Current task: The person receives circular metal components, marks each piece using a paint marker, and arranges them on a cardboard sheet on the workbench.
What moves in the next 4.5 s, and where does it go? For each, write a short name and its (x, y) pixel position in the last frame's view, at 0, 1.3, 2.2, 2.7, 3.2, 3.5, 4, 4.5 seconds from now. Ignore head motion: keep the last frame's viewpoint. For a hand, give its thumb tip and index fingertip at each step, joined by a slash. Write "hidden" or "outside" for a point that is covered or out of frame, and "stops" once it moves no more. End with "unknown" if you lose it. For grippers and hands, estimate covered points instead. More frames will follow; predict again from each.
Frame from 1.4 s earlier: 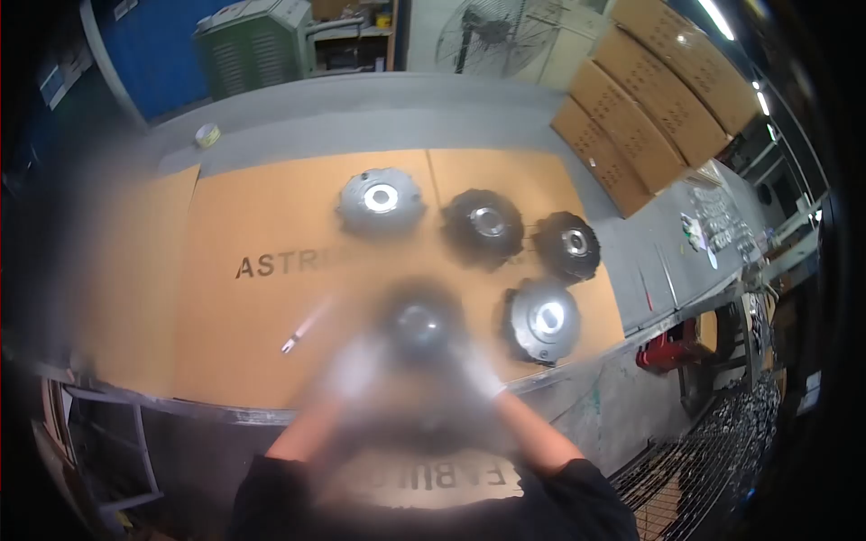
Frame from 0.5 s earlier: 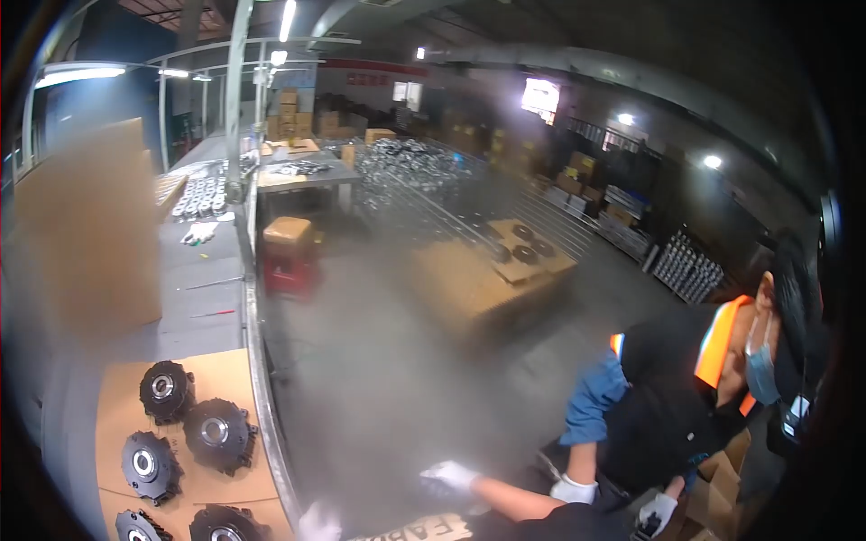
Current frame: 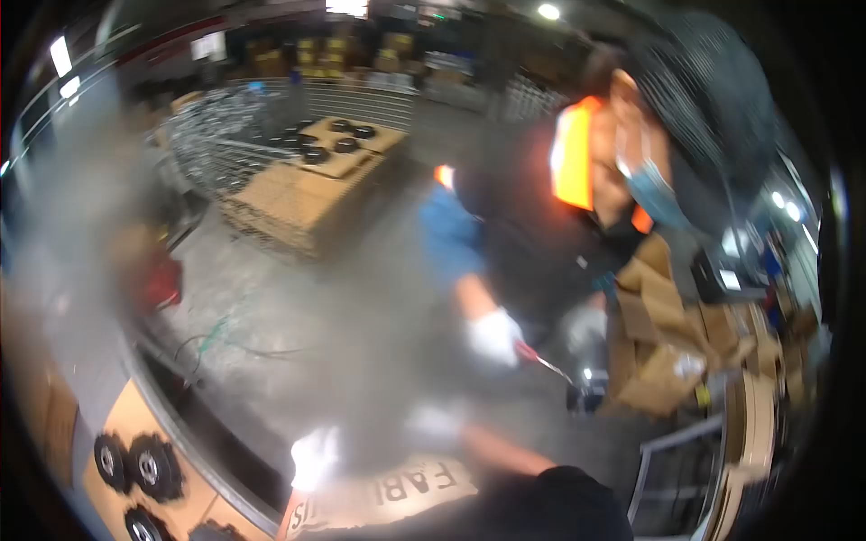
left hand: (337, 433)/(337, 437) (363, 455)/(364, 433) (357, 453)/(356, 433) (361, 454)/(360, 436) (366, 452)/(353, 452) (365, 457)/(353, 454) (362, 461)/(357, 459) outside

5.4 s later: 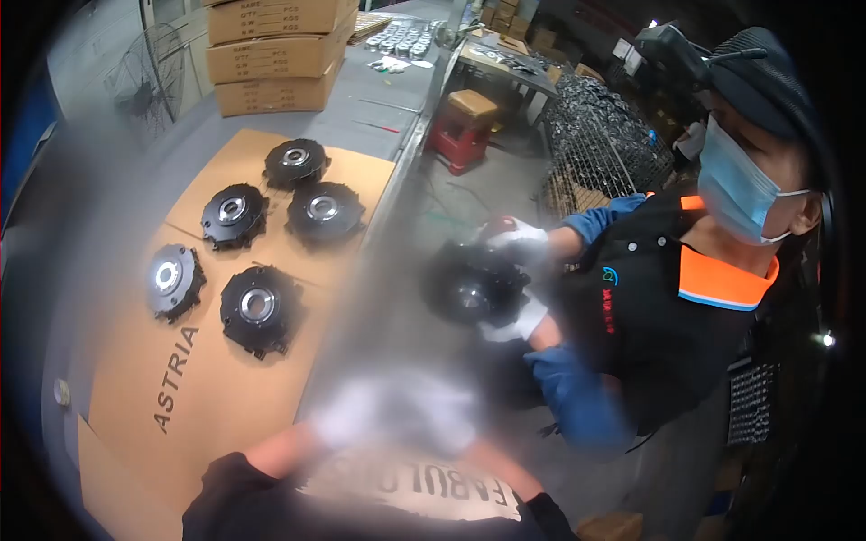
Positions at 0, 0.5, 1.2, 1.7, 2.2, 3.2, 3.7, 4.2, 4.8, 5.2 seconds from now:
black circular metal housing: (474, 284) (470, 279) (239, 427) (172, 456) (167, 435) (180, 442) (203, 450) (173, 467) (193, 475) (190, 471)
white paint marker: (389, 372) (526, 349) (367, 361) (223, 369) (227, 384) (210, 396) (209, 387) (187, 406) (222, 416) (235, 426)
left hand: (423, 414)/(411, 386) (448, 299)/(446, 268) (266, 454)/(223, 435) (201, 468)/(183, 466) (169, 432)/(139, 401) (191, 429)/(178, 429) (226, 471)/(218, 476) (239, 478)/(219, 455) (212, 481)/(206, 482) (191, 476)/(196, 481)
right hand: (401, 392)/(389, 376) (544, 344)/(526, 345) (353, 358)/(326, 369) (154, 403)/(154, 400) (164, 411)/(164, 409) (164, 430)/(171, 431) (163, 410)/(175, 417) (127, 436)/(130, 428) (171, 452)/(169, 445) (203, 465)/(200, 451)

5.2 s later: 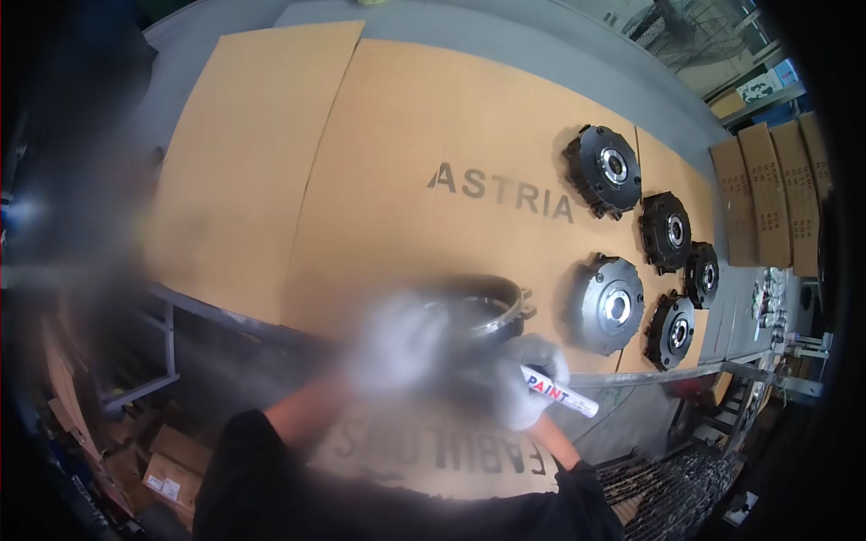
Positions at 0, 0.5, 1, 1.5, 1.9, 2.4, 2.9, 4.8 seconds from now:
black circular metal housing: (457, 327) (468, 308) (469, 304) (470, 305) (470, 303) (469, 304) (470, 303) (429, 298)
white paint marker: (548, 388) (547, 378) (548, 377) (545, 384) (549, 382) (548, 382) (557, 383) (551, 327)
left hand: (439, 317)/(431, 325) (429, 294)/(424, 308) (430, 295)/(424, 307) (432, 296)/(426, 311) (431, 295)/(426, 309) (430, 296)/(425, 311) (425, 295)/(421, 311) (374, 276)/(363, 299)
right hand: (492, 366)/(511, 356) (485, 351)/(512, 347) (489, 348)/(517, 341) (489, 349)/(515, 345) (489, 350)/(515, 345) (492, 340)/(515, 341) (509, 347)/(530, 345) (506, 303)/(522, 303)

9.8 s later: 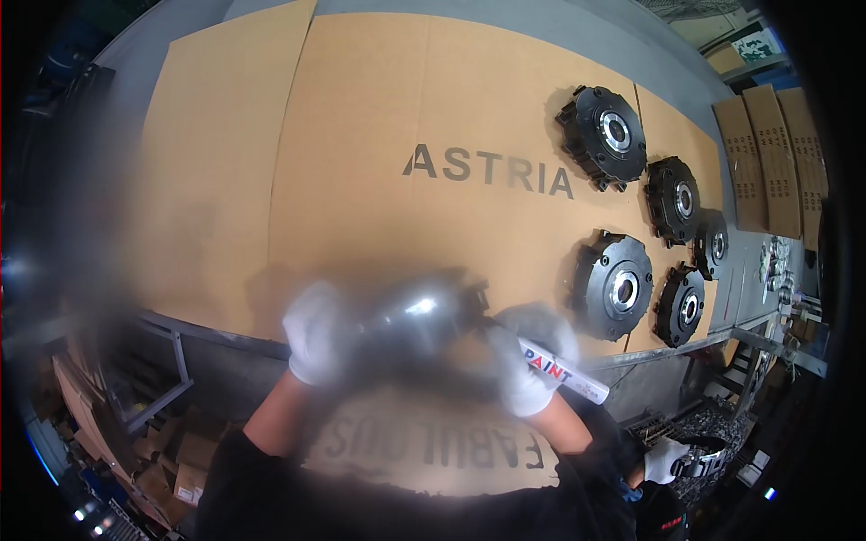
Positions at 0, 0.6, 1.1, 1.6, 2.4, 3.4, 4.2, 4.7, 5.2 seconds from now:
right hand: (492, 329)/(508, 335) (490, 333)/(510, 333) (493, 325)/(511, 327) (490, 327)/(508, 329) (485, 325)/(507, 326) (492, 322)/(514, 324) (485, 308)/(514, 326) stops

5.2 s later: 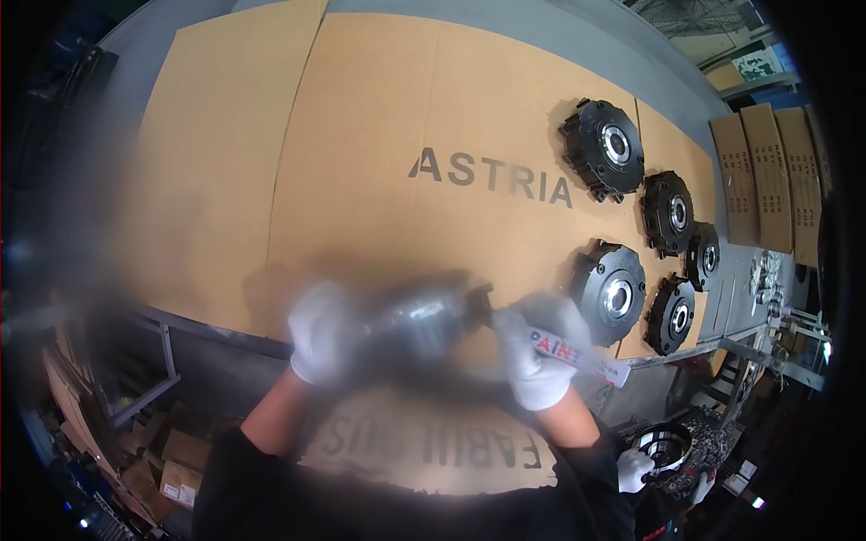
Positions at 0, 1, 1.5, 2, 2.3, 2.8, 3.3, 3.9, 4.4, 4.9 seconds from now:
white paint marker: (560, 352) (562, 348) (563, 348) (559, 347) (561, 349) (581, 351) (566, 339) (569, 333) (567, 336) (562, 337)
right hand: (495, 308)/(518, 325) (502, 309)/(519, 325) (504, 312)/(526, 327) (501, 309)/(521, 326) (500, 307)/(520, 322) (560, 331)/(563, 325) (509, 314)/(515, 316) (512, 307)/(520, 312) (508, 309)/(520, 316) (501, 313)/(517, 317)

